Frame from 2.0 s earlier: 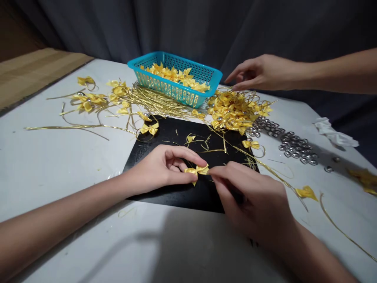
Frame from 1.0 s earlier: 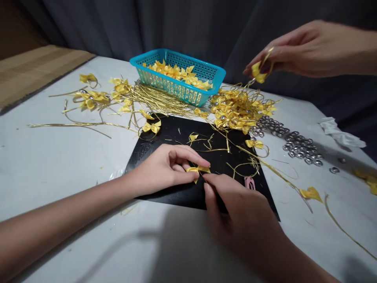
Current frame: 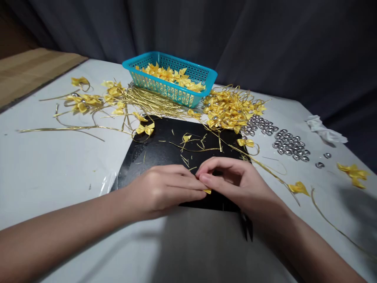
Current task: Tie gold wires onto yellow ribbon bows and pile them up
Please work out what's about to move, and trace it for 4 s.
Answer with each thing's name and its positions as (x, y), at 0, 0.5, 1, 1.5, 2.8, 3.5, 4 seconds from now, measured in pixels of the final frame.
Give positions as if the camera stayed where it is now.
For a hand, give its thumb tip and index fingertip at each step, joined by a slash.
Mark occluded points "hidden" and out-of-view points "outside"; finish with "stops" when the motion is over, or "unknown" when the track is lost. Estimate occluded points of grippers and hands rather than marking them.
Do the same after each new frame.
yellow ribbon bow: (207, 190) (204, 188) (206, 189) (209, 211) (213, 183) (211, 184) (207, 182)
thin gold thread: hidden hidden hidden (217, 180) (227, 175) (225, 174) (199, 193)
silver bead: hidden hidden hidden hidden hidden (262, 132) (213, 155)
left hand: (193, 197)/(213, 200) (189, 188)/(209, 198) (196, 190)/(210, 200) (192, 213)/(209, 226) (206, 170)/(203, 185) (208, 172)/(200, 189) (204, 171)/(195, 188)
right hand: (199, 175)/(199, 180) (197, 171)/(198, 175) (198, 169)/(198, 178) (239, 142)/(238, 150) (280, 134)/(275, 134) (267, 131)/(255, 136) (217, 155)/(207, 155)

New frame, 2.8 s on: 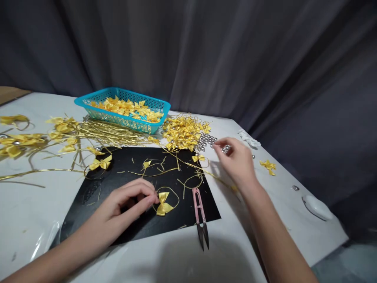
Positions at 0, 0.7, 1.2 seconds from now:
thin gold thread: (174, 193) (172, 193) (150, 218)
silver bead: hidden (201, 151) (162, 179)
left hand: (155, 195)/(156, 209) (156, 196)/(153, 214) (154, 196)/(148, 214)
right hand: (213, 151)/(211, 151) (202, 151)/(198, 154) (162, 180)/(158, 179)

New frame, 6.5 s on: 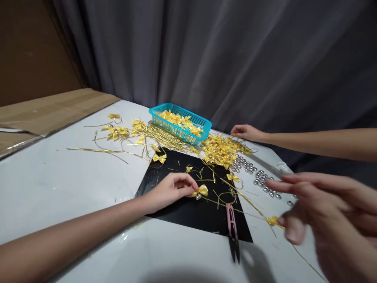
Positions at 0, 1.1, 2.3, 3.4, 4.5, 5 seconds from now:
yellow ribbon bow: (201, 191) (199, 191) (199, 191) (199, 188) (201, 200) (205, 207)
thin gold thread: (239, 210) (203, 198) (201, 198) (198, 204) hidden (210, 189)
left hand: (200, 191)/(198, 191) (200, 191)/(197, 188) (199, 192)/(186, 188) (191, 196)/(186, 210) (197, 210)/(190, 219) (196, 215)/(191, 221)
right hand: (294, 185)/(282, 176) (212, 201)/(204, 200) (208, 204)/(201, 208) (205, 203)/(200, 201) (202, 190)/(201, 194) (217, 151)/(217, 158)

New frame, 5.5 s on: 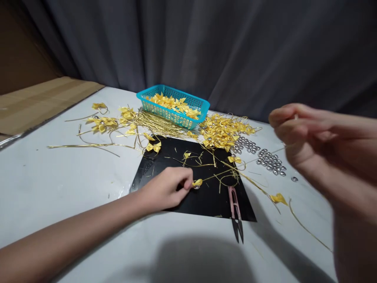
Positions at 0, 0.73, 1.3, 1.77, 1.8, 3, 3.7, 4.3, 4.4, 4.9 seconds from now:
yellow ribbon bow: (197, 183) (196, 179) (194, 176) (196, 178) (195, 178) (197, 176) (194, 178) (191, 177) stops
thin gold thread: (236, 168) (230, 180) (227, 189) (237, 173) (236, 173) hidden hidden (197, 185) (200, 186) (208, 177)
silver bead: (196, 188) (193, 186) (191, 180) (192, 175) (192, 174) (193, 180) hidden hidden hidden hidden
left hand: (190, 186)/(188, 193) (194, 178)/(189, 176) (191, 173)/(188, 173) (190, 174)/(180, 173) (190, 174)/(180, 173) (194, 173)/(188, 174) (199, 175)/(198, 176) (196, 175)/(199, 171) (196, 179)/(200, 170) (197, 188)/(202, 174)
right hand: (275, 119)/(272, 136) (201, 190)/(190, 183) (277, 158)/(264, 147) (323, 141)/(307, 122) (316, 141)/(307, 124) (202, 179)/(197, 176) (200, 183)/(195, 178) (205, 187)/(202, 191) (207, 186)/(205, 191) (214, 179)/(214, 191)

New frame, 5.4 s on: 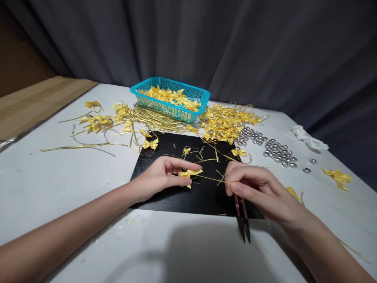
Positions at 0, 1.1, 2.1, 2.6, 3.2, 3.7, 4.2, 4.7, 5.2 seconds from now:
yellow ribbon bow: (189, 175) (184, 173) (184, 168) (182, 172) stops
thin gold thread: (212, 179) (217, 168) hidden hidden hidden hidden hidden hidden hidden
gold wire: hidden hidden (156, 115) (159, 110) (163, 112) (160, 112) (179, 141) (187, 140) (188, 158)
left hand: (195, 184)/(202, 169) (182, 178)/(193, 168) (179, 168)/(187, 157) (177, 150)/(175, 138) (173, 147)/(174, 144) (175, 142)/(176, 141) (172, 142)/(174, 136) (164, 142)/(171, 134) (175, 147)/(168, 154)
right hand: (227, 181)/(227, 197) (254, 137)/(264, 131) (154, 114)/(156, 112) (163, 96)/(163, 98) (170, 100)/(169, 103) (169, 103)/(166, 106) (195, 141)/(192, 139) (207, 136)/(202, 132) (206, 142)/(201, 147)

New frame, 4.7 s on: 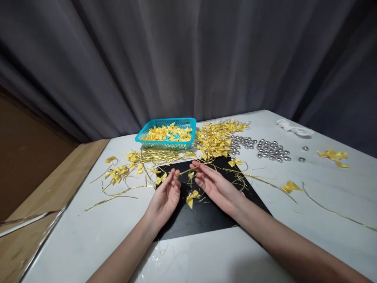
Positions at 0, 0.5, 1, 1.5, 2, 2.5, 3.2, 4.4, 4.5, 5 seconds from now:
gold wire: (186, 171) (190, 188) (188, 192) (191, 197) (191, 197) (191, 197) (191, 198) (204, 190) (203, 189) hidden
left hand: (171, 176)/(174, 171) (179, 182)/(175, 189) (180, 188)/(174, 197) (190, 199)/(188, 211) (191, 202)/(189, 214) (192, 202)/(190, 214) (190, 201)/(189, 213) (187, 190)/(188, 188) (190, 193)/(190, 191) (192, 191)/(190, 189)
right hand: (198, 166)/(194, 164) (198, 173)/(196, 177) (191, 184)/(192, 187) (191, 198)/(194, 202) (192, 203)/(195, 207) (192, 205)/(194, 207) (187, 203)/(191, 200) (208, 184)/(213, 185) (207, 191)/(210, 191) (195, 203)/(196, 204)

